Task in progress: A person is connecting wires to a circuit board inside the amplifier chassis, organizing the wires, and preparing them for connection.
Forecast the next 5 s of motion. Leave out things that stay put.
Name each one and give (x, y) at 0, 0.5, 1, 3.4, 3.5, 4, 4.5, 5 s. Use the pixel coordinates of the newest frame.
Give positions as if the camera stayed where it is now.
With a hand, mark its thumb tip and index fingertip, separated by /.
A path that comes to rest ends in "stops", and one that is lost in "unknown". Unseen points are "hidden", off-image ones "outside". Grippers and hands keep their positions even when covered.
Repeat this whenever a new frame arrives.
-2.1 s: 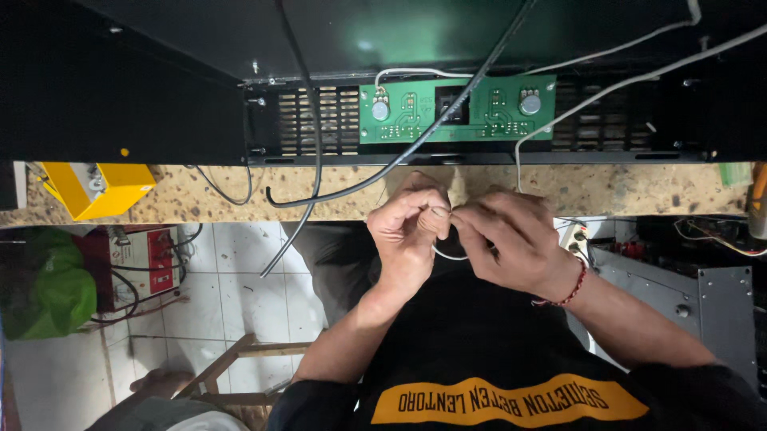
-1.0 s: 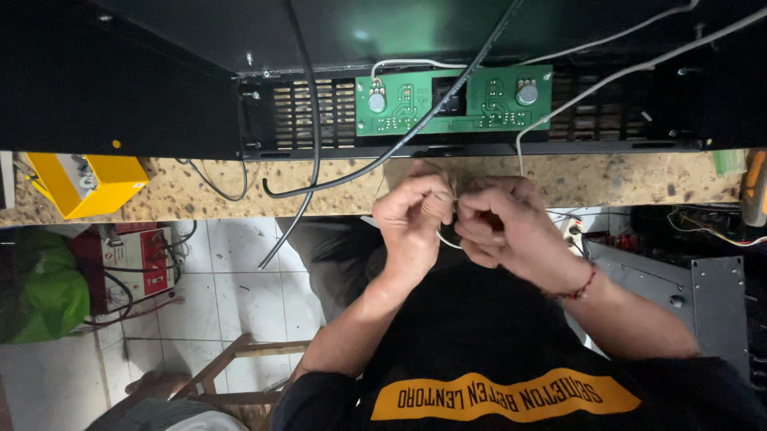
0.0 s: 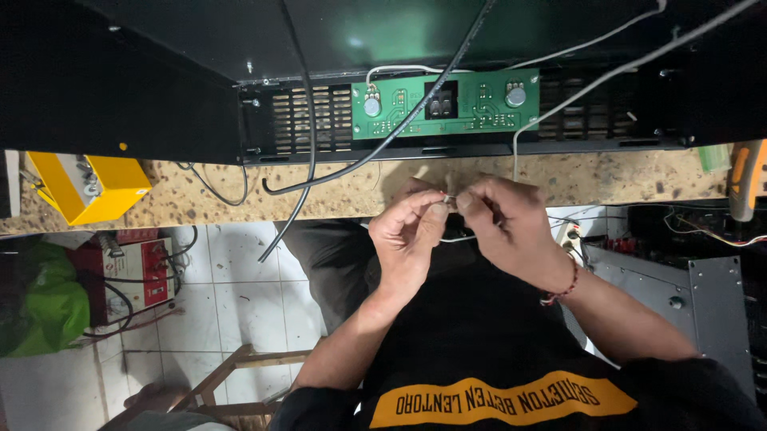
thin light grey wire: (515, 139) (500, 137) (483, 169) (524, 130) (520, 132) (506, 121) (518, 124) (501, 125)
left hand: (442, 206)/(444, 195) (458, 217)/(459, 212) (476, 319)/(494, 294) (441, 223)/(449, 248) (468, 214)/(472, 214) (465, 220)/(464, 222) (466, 213)/(476, 214) (458, 201)/(468, 215)
right hand: (469, 189)/(466, 209) (461, 201)/(452, 197) (498, 217)/(488, 216) (540, 187)/(537, 182) (521, 198)/(519, 192) (477, 212)/(469, 202) (485, 208)/(485, 219) (495, 209)/(477, 211)

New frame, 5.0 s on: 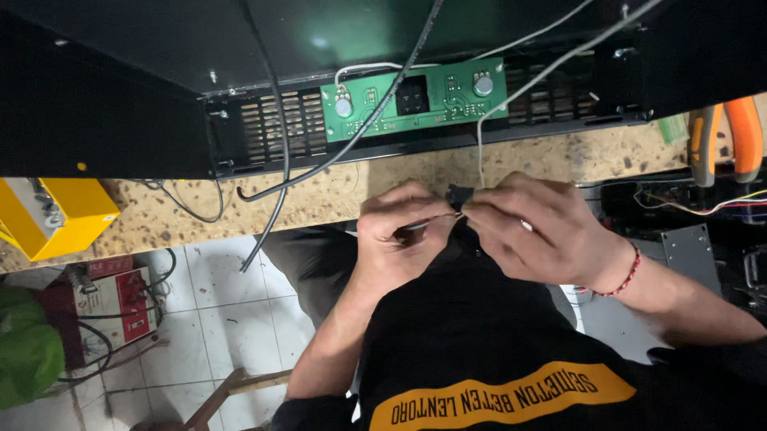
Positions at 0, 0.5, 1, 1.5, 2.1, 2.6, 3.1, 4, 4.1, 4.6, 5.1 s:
thin light grey wire: (479, 125) (485, 122) (498, 127) (490, 132) (523, 126) (594, 110) (598, 116) (610, 127) stops
left hand: (445, 203)/(456, 216) (458, 195)/(469, 204) (470, 190)/(477, 188) (475, 196)/(482, 193) (441, 194)/(433, 162) (459, 202)/(452, 174) (440, 191)/(424, 171) (415, 203)/(413, 184) (417, 206)/(416, 189) (414, 220)/(415, 201) (409, 223)/(410, 206)
right hand: (483, 208)/(466, 212) (477, 196)/(477, 204) (495, 188)/(481, 184) (498, 189)/(500, 216) (471, 215)/(470, 209) (537, 162)/(504, 159) (529, 165)/(506, 162) (492, 176)/(490, 169) (490, 174)/(487, 167) (483, 169)/(482, 166) (499, 172)/(498, 168)

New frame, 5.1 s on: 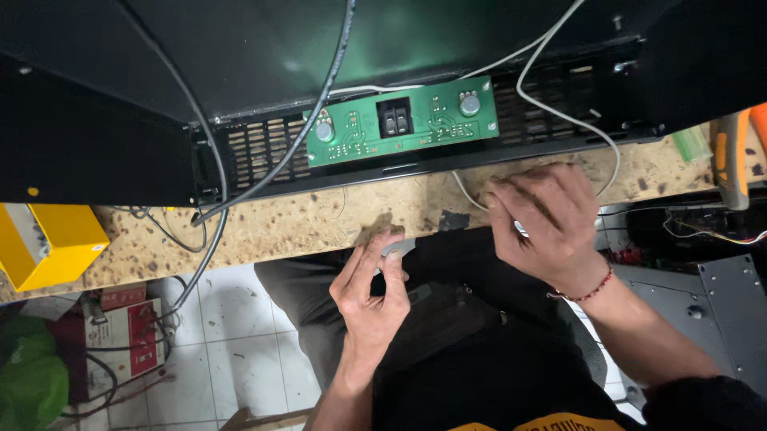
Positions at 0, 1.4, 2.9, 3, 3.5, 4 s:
thin light grey wire: (609, 140) (596, 151) (583, 148) (583, 149) (600, 140) (600, 143)
left hand: (392, 251)/(394, 231) (420, 227)/(417, 230) (405, 240)/(402, 245) (407, 242)/(400, 244) (398, 245)/(396, 253) (387, 248)/(386, 247)
right hand: (487, 192)/(486, 188) (466, 230)/(468, 230) (447, 224)/(455, 234) (454, 225)/(452, 236) (467, 206)/(466, 216) (463, 223)/(468, 212)

